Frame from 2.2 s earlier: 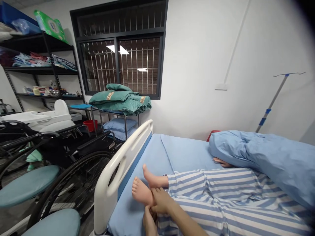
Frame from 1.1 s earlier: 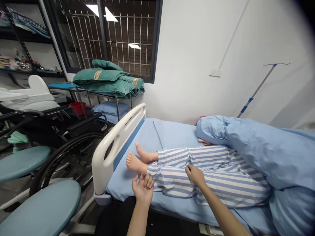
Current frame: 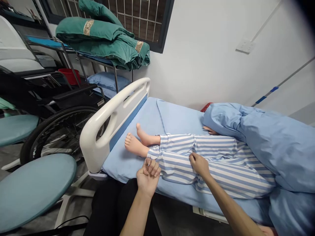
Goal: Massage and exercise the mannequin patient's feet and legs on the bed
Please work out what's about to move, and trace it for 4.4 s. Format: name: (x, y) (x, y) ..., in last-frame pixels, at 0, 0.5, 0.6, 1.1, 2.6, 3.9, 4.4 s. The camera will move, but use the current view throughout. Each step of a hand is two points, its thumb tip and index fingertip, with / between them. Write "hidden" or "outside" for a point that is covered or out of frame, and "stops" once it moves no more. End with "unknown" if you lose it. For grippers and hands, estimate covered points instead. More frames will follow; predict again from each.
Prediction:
left hand: (151, 175)/(148, 166) (149, 177)/(146, 166) (149, 178)/(146, 166) (152, 173)/(147, 165) (158, 168)/(151, 163) (175, 181)/(176, 179) (173, 148)/(175, 142)

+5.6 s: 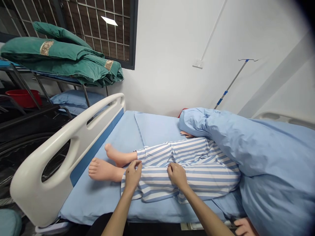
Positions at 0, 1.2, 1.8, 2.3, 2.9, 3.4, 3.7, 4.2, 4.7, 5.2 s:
mannequin leg in striped pajamas: (167, 152) (170, 148) (176, 140) (187, 135) (172, 146) (173, 145) (177, 140) (186, 135) (189, 135) (181, 138)
left hand: (140, 163)/(142, 163) (137, 159)/(142, 148) (143, 157)/(145, 145) (156, 154)/(158, 148) (137, 151)/(141, 146) (137, 152)/(141, 146) (141, 156)/(144, 149) (156, 156)/(158, 150) (159, 157)/(159, 151) (149, 155)/(151, 148)
right hand: (171, 166)/(170, 169) (164, 163)/(164, 165) (176, 149)/(174, 146) (183, 145)/(187, 140) (178, 153)/(178, 153) (173, 158)/(172, 153) (174, 150)/(172, 147) (183, 145)/(183, 142) (186, 146)/(186, 142) (183, 146)/(182, 148)

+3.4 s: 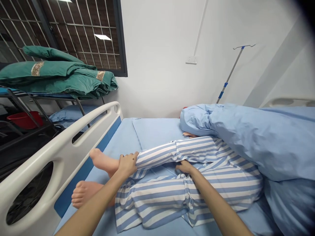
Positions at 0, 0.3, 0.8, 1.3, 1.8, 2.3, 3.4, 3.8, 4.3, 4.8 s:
mannequin leg in striped pajamas: (175, 151) (178, 145) (188, 137) (190, 138) (183, 142) (179, 144) (175, 152) (174, 153) (178, 144) (188, 139)
left hand: (133, 166)/(137, 157) (139, 169)/(142, 160) (156, 167)/(157, 159) (160, 168)/(159, 160) (147, 167)/(148, 159) (138, 165)/(142, 155) (131, 165)/(137, 156) (130, 168)/(135, 158) (141, 170)/(143, 158) (153, 168)/(153, 159)
right hand: (177, 166)/(175, 160) (176, 156)/(174, 153) (186, 150)/(186, 146) (190, 150)/(189, 145) (186, 151)/(186, 152) unknown

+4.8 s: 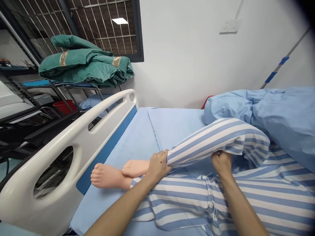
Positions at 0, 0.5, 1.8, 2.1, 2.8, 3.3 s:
mannequin leg in striped pajamas: (219, 136) (202, 140) (196, 161) stops
mannequin leg in striped pajamas: (204, 202) (204, 202) (201, 202) (206, 201) (219, 198) (236, 193)
left hand: (169, 165)/(169, 155) (154, 166)/(156, 152) (135, 198)/(146, 180) unknown
right hand: (215, 150)/(212, 151) (202, 152)/(200, 149) (220, 191)/(213, 188) outside outside/(249, 223) (292, 235)/(270, 210)

